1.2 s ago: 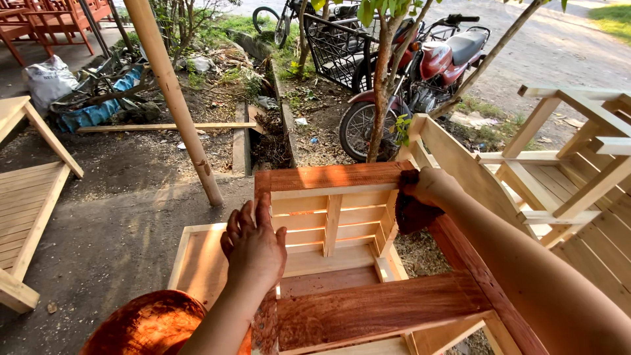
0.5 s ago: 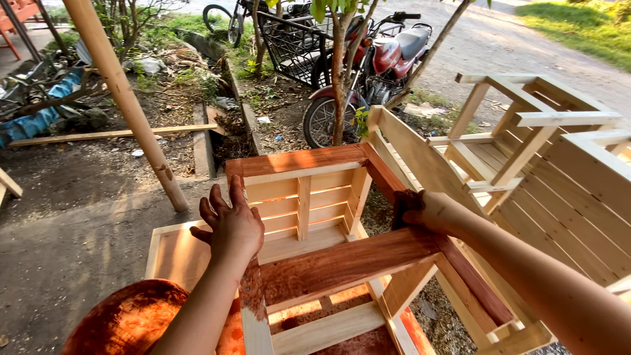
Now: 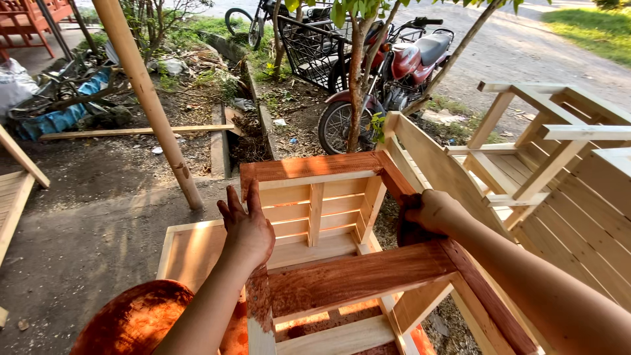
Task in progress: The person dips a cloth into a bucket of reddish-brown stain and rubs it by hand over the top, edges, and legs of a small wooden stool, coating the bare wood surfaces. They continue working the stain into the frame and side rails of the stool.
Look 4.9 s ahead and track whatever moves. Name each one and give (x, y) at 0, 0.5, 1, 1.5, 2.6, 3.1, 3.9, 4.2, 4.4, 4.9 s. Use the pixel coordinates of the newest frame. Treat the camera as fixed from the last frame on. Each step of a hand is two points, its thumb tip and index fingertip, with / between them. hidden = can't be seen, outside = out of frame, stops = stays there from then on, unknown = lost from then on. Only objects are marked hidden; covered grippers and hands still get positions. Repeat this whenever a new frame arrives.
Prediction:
stain-soaked dark brown cloth: (413, 223) (384, 193) (401, 215) (440, 240) (375, 167) (415, 222) (498, 315) (495, 241) (442, 165) (340, 154)
left hand: (265, 222)/(251, 181) (260, 225)/(249, 185) (259, 221)/(247, 181) (264, 219)/(250, 182) (256, 228)/(241, 189) (258, 219)/(241, 183) (267, 211)/(249, 172) (281, 208)/(248, 175) (277, 199)/(241, 173) (265, 199)/(234, 178)
right hand: (406, 216)/(422, 212) (378, 179)/(392, 179) (400, 199)/(408, 196) (449, 240)/(439, 236) (371, 171)/(372, 154) (417, 209)/(417, 210) (494, 290)/(494, 301) (491, 215)/(503, 209) (445, 148)/(453, 138) (346, 137)/(343, 128)

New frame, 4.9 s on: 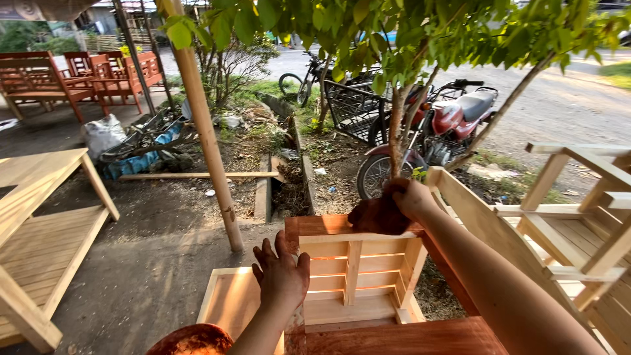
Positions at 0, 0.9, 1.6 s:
stain-soaked dark brown cloth: (381, 212) (295, 222) (374, 228)
left hand: (305, 253)/(277, 231) (292, 251)/(271, 232) (295, 246)/(271, 233)
right hand: (387, 196)/(384, 187) (284, 237)/(277, 211) (376, 235)/(373, 221)

